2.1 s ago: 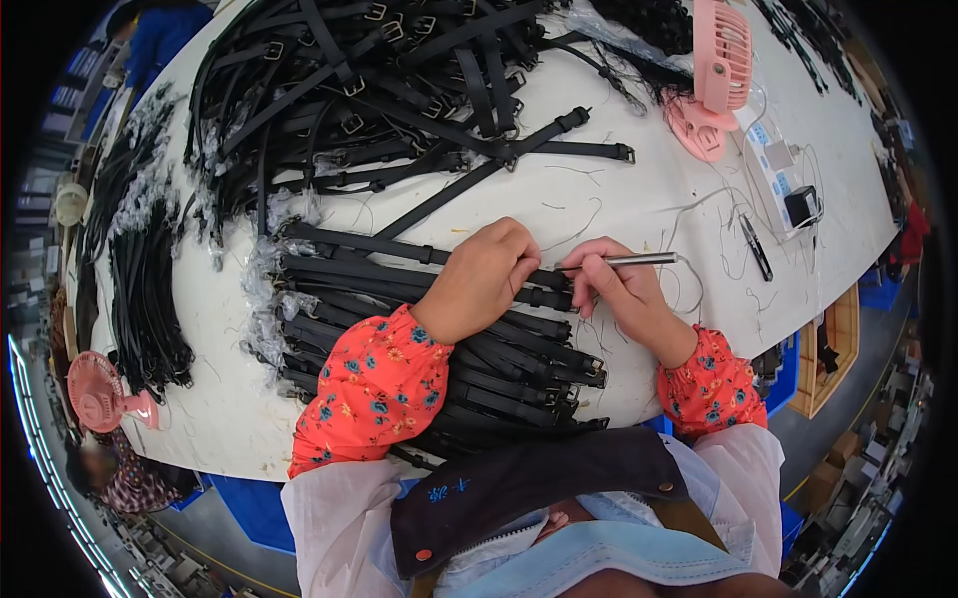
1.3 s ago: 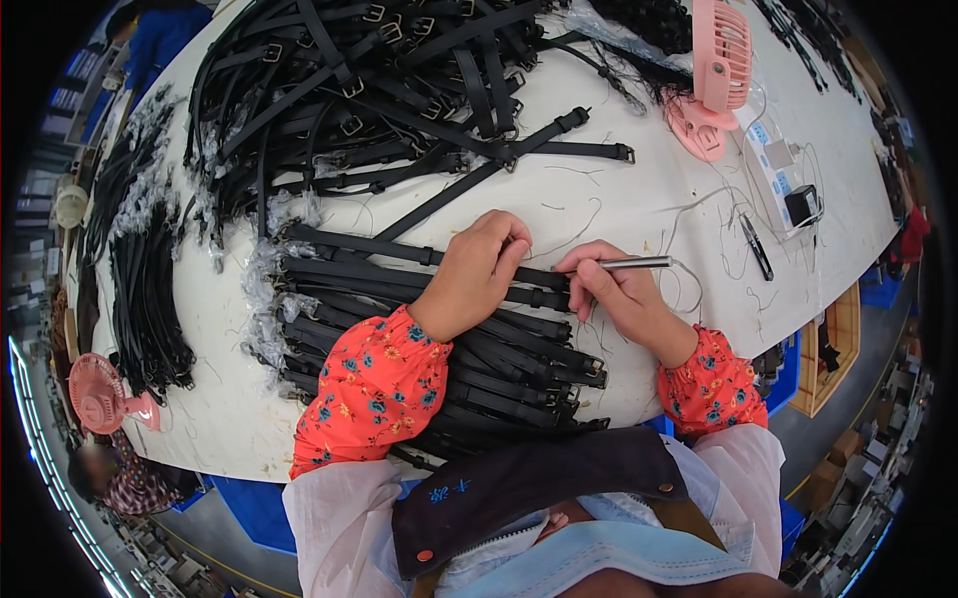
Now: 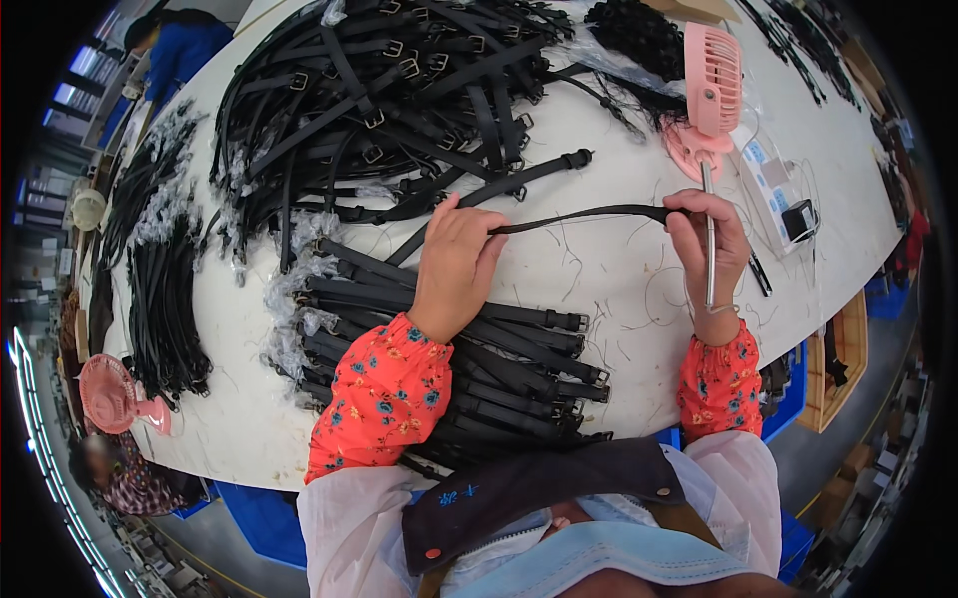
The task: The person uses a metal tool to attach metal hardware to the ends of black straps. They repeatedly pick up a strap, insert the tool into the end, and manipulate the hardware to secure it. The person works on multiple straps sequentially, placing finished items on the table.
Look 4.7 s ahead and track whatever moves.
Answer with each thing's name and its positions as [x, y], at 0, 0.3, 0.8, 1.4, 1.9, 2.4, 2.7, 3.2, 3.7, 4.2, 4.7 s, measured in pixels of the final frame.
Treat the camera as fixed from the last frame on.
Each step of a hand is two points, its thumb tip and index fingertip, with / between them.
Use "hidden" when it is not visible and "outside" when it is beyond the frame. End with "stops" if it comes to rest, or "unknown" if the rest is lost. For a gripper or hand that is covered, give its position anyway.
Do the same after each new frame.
silver corded pen-shaped tool: [709, 242] [734, 242] [614, 264] [615, 259] [614, 262] [612, 264] [612, 264] [612, 262] [618, 256] [613, 264] [610, 263]
black buckled strap: [516, 227] [534, 280] [455, 261] [446, 268] stops
left hand: [500, 236]/[504, 221] [521, 289]/[535, 263] [495, 262]/[504, 224] [537, 286]/[539, 264] [529, 275]/[523, 270] [531, 276]/[524, 274] [531, 277]/[523, 276] [523, 284]/[518, 280] [532, 287]/[531, 274] [527, 291]/[523, 284] [528, 291]/[523, 284]
right hand: [667, 218]/[683, 200] [704, 212]/[715, 200] [579, 267]/[584, 246] [584, 259]/[580, 235] [578, 268]/[562, 282] [574, 270]/[558, 281] [574, 271]/[558, 281] [575, 268]/[558, 279] [586, 257]/[566, 265] [575, 267]/[558, 276] [574, 267]/[556, 275]

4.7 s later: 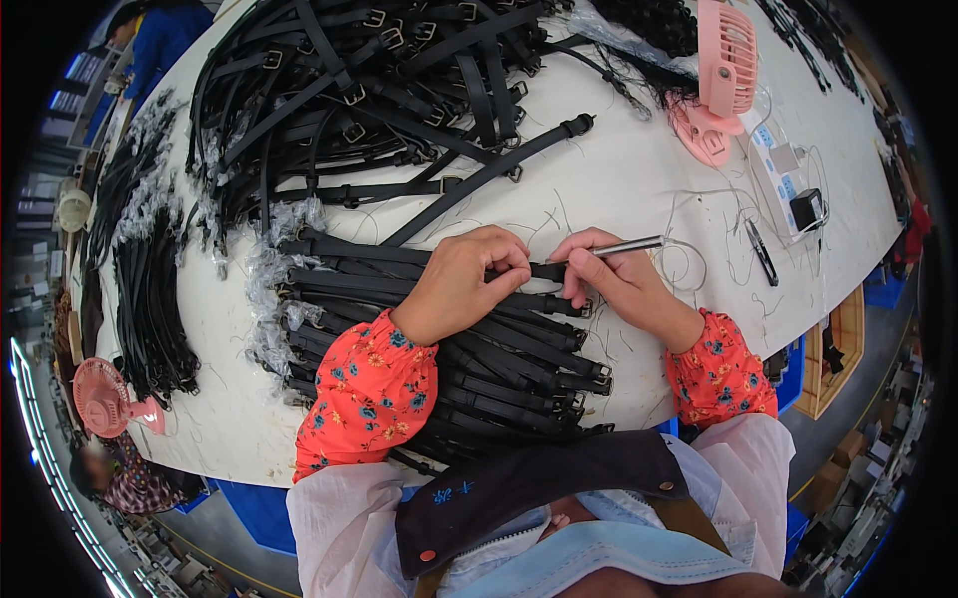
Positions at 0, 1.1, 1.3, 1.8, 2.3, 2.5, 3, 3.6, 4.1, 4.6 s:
silver corded pen-shaped tool: [614, 248] [629, 239] [628, 240] [621, 248] [615, 251] [613, 251] [615, 248] [615, 251] [635, 241] [603, 237]
black buckled strap: [458, 191] [458, 191] [458, 191] [458, 191] [458, 191] [458, 191] [458, 191] [458, 191] [458, 191] [463, 272]
left hand: [524, 277]/[519, 269] [514, 266]/[514, 261] [516, 277]/[513, 256] [519, 271]/[517, 262] [518, 266]/[518, 257] [518, 265]/[518, 257] [516, 261]/[511, 254] [512, 261]/[509, 252] [497, 266]/[506, 234] [498, 265]/[504, 245]
right hand: [574, 253]/[555, 260] [597, 233]/[571, 234] [597, 236]/[570, 236] [583, 251]/[560, 258] [577, 253]/[556, 262] [575, 256]/[555, 263] [578, 251]/[555, 254] [576, 252]/[554, 255] [605, 230]/[579, 222] [585, 239]/[575, 213]

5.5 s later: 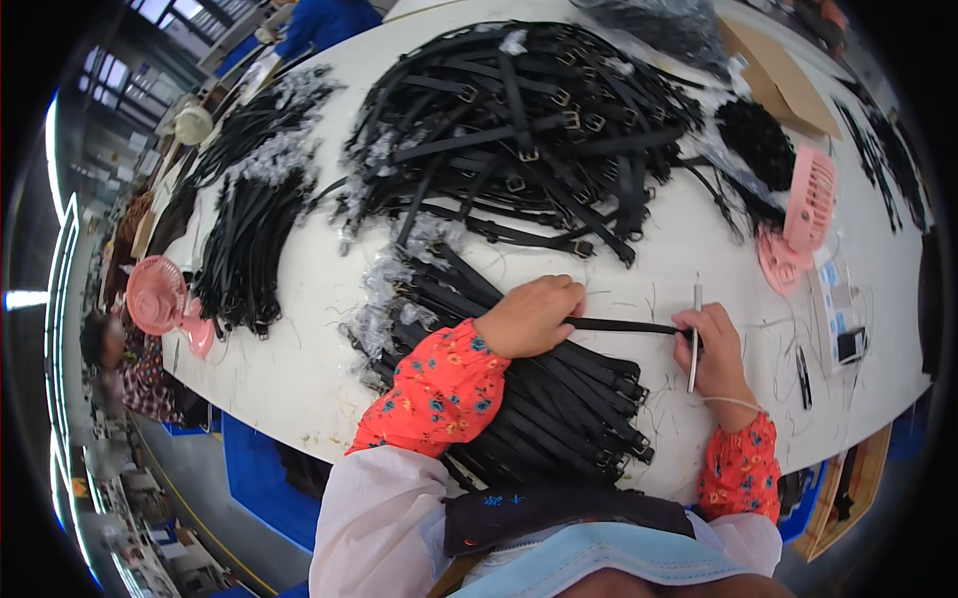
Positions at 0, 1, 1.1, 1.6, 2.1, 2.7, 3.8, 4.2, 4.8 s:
silver corded pen-shaped tool: [695, 338] [670, 344] [680, 345] [698, 328] [689, 352] [674, 344] [697, 333] [693, 335] [675, 337]
black buckled strap: [557, 321] [592, 315] [594, 304] [549, 282] [536, 313] [532, 310] [533, 307] [537, 297] [530, 299]
left hand: [569, 327]/[575, 309] [621, 332]/[617, 318] [618, 318]/[607, 307] [576, 284]/[558, 280] [629, 343]/[636, 318] [615, 340]/[622, 318] [633, 338]/[629, 336] [636, 336]/[635, 327] [619, 326]/[616, 319]
right hand: [682, 336]/[681, 318] [652, 350]/[653, 330] [654, 344]/[656, 329] [678, 333]/[677, 319] [657, 340]/[662, 326] [642, 349]/[650, 328] [666, 328]/[671, 318] [664, 331]/[669, 318] [649, 345]/[652, 331]

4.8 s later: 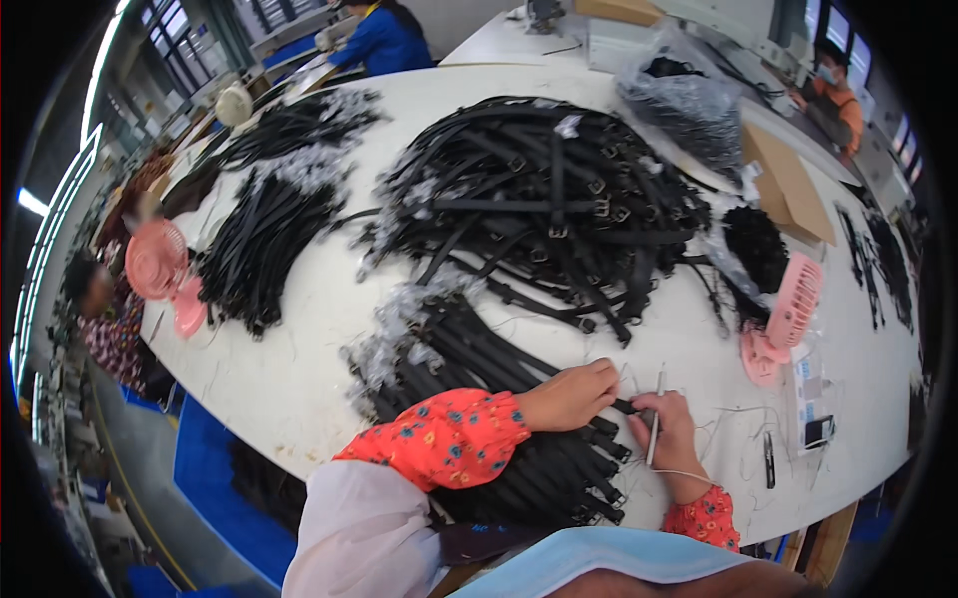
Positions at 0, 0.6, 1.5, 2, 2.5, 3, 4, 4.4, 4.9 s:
silver corded pen-shaped tool: [656, 419] [649, 424] [676, 421] [674, 422] [673, 422] [678, 421] [670, 424] [676, 422] [683, 425]
left hand: [607, 402]/[605, 395] [605, 405]/[605, 398] [601, 405]/[604, 399] [603, 406]/[605, 400] [603, 406]/[605, 400] [603, 411]/[608, 404] [605, 404]/[603, 400] [602, 396]/[605, 388] [589, 412]/[594, 402]
right hand: [630, 423]/[636, 410] [632, 428]/[636, 414] [651, 414]/[632, 417] [647, 414]/[629, 417] [646, 414]/[627, 417] [651, 413]/[632, 415] [643, 416]/[625, 417] [651, 414]/[632, 412] [661, 414]/[642, 408]

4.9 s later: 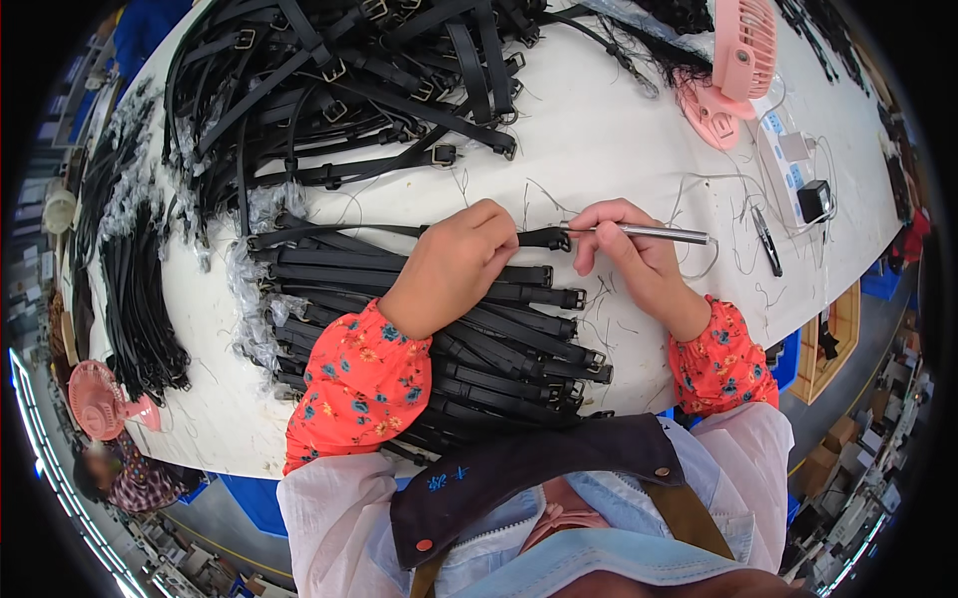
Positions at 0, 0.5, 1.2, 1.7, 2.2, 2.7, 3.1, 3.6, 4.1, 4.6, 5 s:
silver corded pen-shaped tool: [641, 232] [627, 238] [624, 238] [619, 240] [617, 241] [616, 243] [615, 243] [614, 245] [623, 245] [579, 260] [577, 268]
black buckled strap: [413, 230] [410, 244] [407, 245] [408, 247] [407, 248] [407, 249] [406, 250] [406, 250] [405, 250] [394, 259] [378, 261]
left hand: [507, 253]/[505, 240] [513, 246]/[514, 237] [508, 244]/[510, 235] [511, 240]/[511, 235] [511, 242]/[511, 236] [507, 238]/[509, 229] [510, 236]/[511, 227] [511, 235]/[508, 228] [496, 222]/[491, 213] [526, 266]/[519, 253] [496, 287]/[496, 247]
right hand: [601, 227]/[571, 225] [588, 236]/[560, 238] [585, 234]/[557, 239] [580, 239]/[552, 243] unknown

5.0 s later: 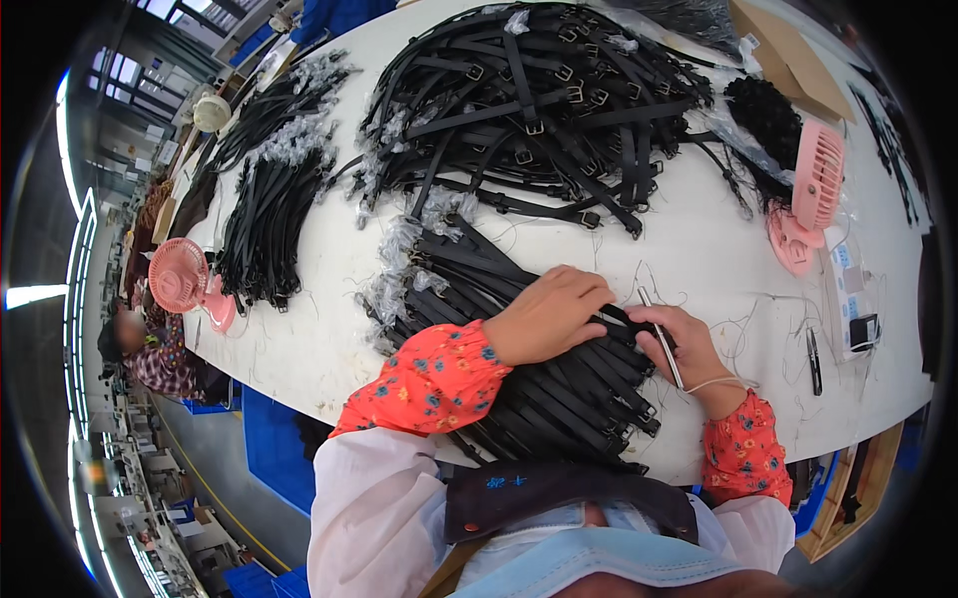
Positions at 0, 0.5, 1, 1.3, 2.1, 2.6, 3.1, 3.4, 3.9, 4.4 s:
silver corded pen-shaped tool: [660, 336] [650, 329] [648, 329] [648, 324] [652, 306] [686, 279] [690, 277] [692, 278] [691, 272] [725, 270]
black buckled strap: [516, 278] [541, 282] hidden hidden hidden hidden hidden hidden hidden hidden
bundle of black straps: [516, 356] [521, 364] [547, 342] [562, 328] [540, 347] [540, 356] [538, 372] [534, 367] [488, 281] [335, 217]
left hand: [595, 333]/[606, 301] [473, 449]/[478, 358] [520, 383]/[569, 289] [531, 348]/[584, 290] [527, 364]/[571, 323] [530, 365]/[558, 335] [530, 372]/[563, 343] [525, 373]/[556, 344] [485, 317]/[477, 267] [307, 198]/[308, 190]
right hand: [640, 338]/[636, 316] [632, 331]/[626, 312] [631, 324]/[619, 313] [630, 321]/[620, 312] [639, 301]/[632, 286] [671, 271]/[666, 261] [674, 269]/[670, 260] [676, 268]/[672, 260] [679, 261]/[675, 251] [710, 248]/[709, 235]

